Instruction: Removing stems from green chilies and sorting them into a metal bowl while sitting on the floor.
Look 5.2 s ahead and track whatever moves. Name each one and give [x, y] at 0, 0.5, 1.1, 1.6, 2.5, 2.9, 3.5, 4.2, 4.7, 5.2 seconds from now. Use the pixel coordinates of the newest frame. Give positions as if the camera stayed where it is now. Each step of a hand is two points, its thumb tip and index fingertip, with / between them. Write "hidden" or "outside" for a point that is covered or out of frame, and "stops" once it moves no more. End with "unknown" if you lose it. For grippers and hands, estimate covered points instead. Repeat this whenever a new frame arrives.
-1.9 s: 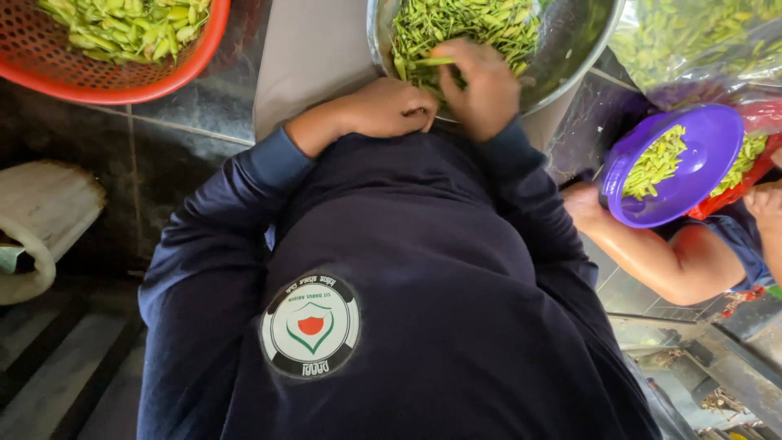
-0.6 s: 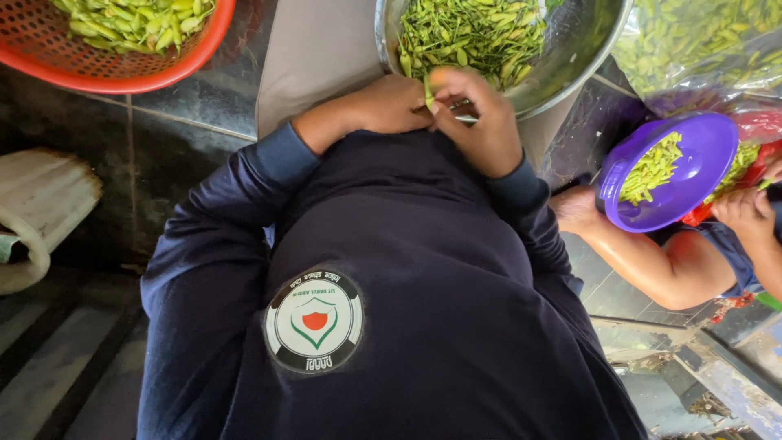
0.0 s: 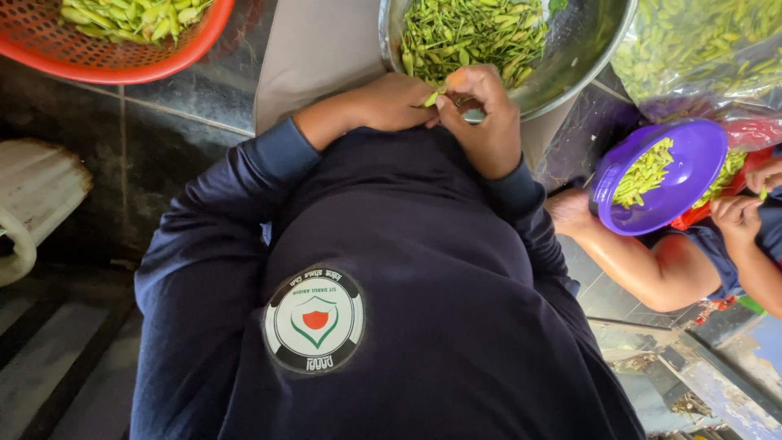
green chili: hidden hidden hidden [462, 83] [439, 99] [440, 103] [441, 104] hidden hidden hidden
green chili: hidden hidden hidden hidden hidden hidden hidden hidden [448, 92] [430, 102]
right hand: [438, 104]/[450, 88] [453, 107]/[471, 82] [452, 97]/[448, 79] [469, 99]/[474, 83] [447, 104]/[451, 94] [456, 104]/[480, 83] [430, 109]/[431, 100] [457, 80]/[451, 58] [458, 103]/[462, 87] [436, 104]/[444, 101]

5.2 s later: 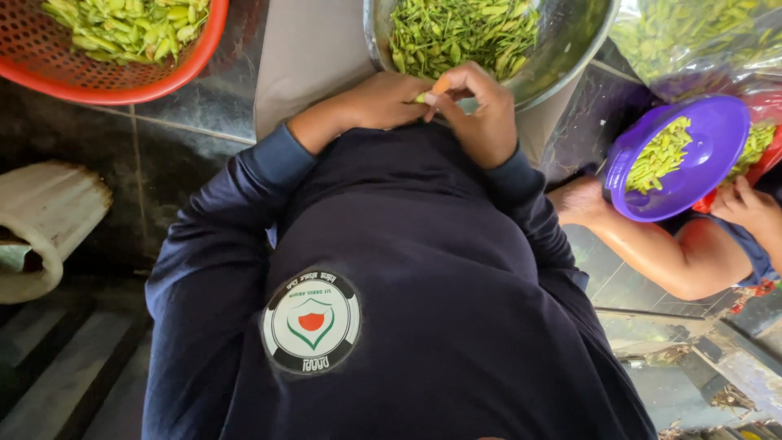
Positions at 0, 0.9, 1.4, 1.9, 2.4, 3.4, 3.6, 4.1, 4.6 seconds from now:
right hand: [428, 99]/[436, 96] [493, 79]/[497, 63] [476, 99]/[483, 85] [533, 61]/[551, 27] [484, 74]/[488, 49] [430, 105]/[440, 92] [441, 105]/[452, 90] [442, 67]/[443, 44] [460, 90]/[470, 75]

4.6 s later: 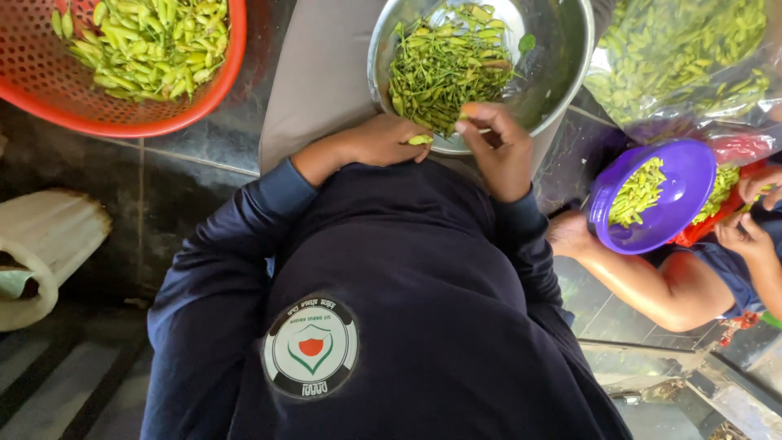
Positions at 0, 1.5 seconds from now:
right hand: [455, 126]/[464, 113] [462, 108]/[464, 84]

